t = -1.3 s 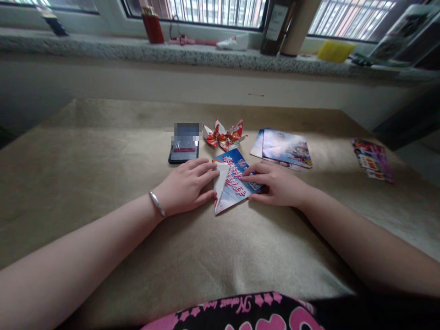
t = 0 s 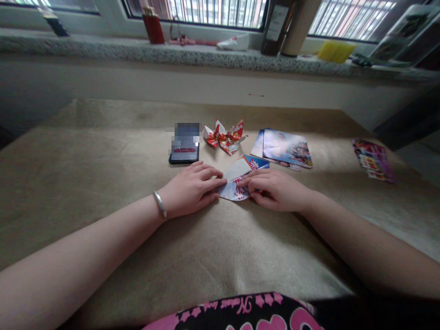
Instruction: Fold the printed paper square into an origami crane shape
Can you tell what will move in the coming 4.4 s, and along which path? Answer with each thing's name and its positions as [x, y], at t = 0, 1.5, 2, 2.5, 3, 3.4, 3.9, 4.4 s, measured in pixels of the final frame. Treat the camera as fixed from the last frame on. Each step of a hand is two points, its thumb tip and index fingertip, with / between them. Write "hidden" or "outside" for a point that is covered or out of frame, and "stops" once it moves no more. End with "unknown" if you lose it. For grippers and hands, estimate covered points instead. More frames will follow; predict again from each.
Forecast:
left hand: [219, 195]/[227, 184] [219, 196]/[230, 190] [222, 202]/[234, 190] [221, 203]/[235, 191] [221, 201]/[233, 191] [222, 201]/[233, 190] [221, 198]/[231, 191] [220, 198]/[225, 197]
right hand: [253, 194]/[249, 199] [253, 179]/[256, 181] [257, 175]/[261, 178] [238, 185]/[243, 186] [242, 181]/[247, 182] stops

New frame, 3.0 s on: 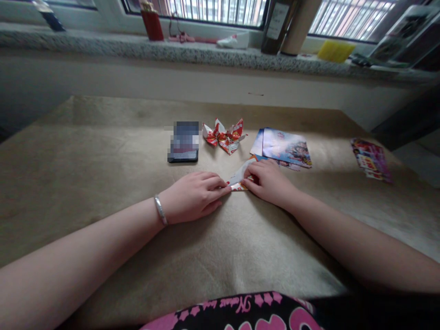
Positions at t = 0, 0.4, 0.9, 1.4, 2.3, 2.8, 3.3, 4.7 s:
blue printed origami paper: [245, 176] [245, 176] [244, 176] [245, 178] [245, 176] [244, 175] [243, 175] [240, 169]
left hand: [221, 202]/[233, 191] [222, 201]/[233, 190] [221, 198]/[232, 191] [220, 198]/[225, 197] stops
right hand: [242, 181]/[247, 182] [242, 181]/[246, 182] [242, 182]/[247, 182] [243, 183]/[248, 183] [236, 186]/[242, 186] [236, 185]/[242, 187] [236, 185]/[241, 186] [237, 194]/[230, 191]

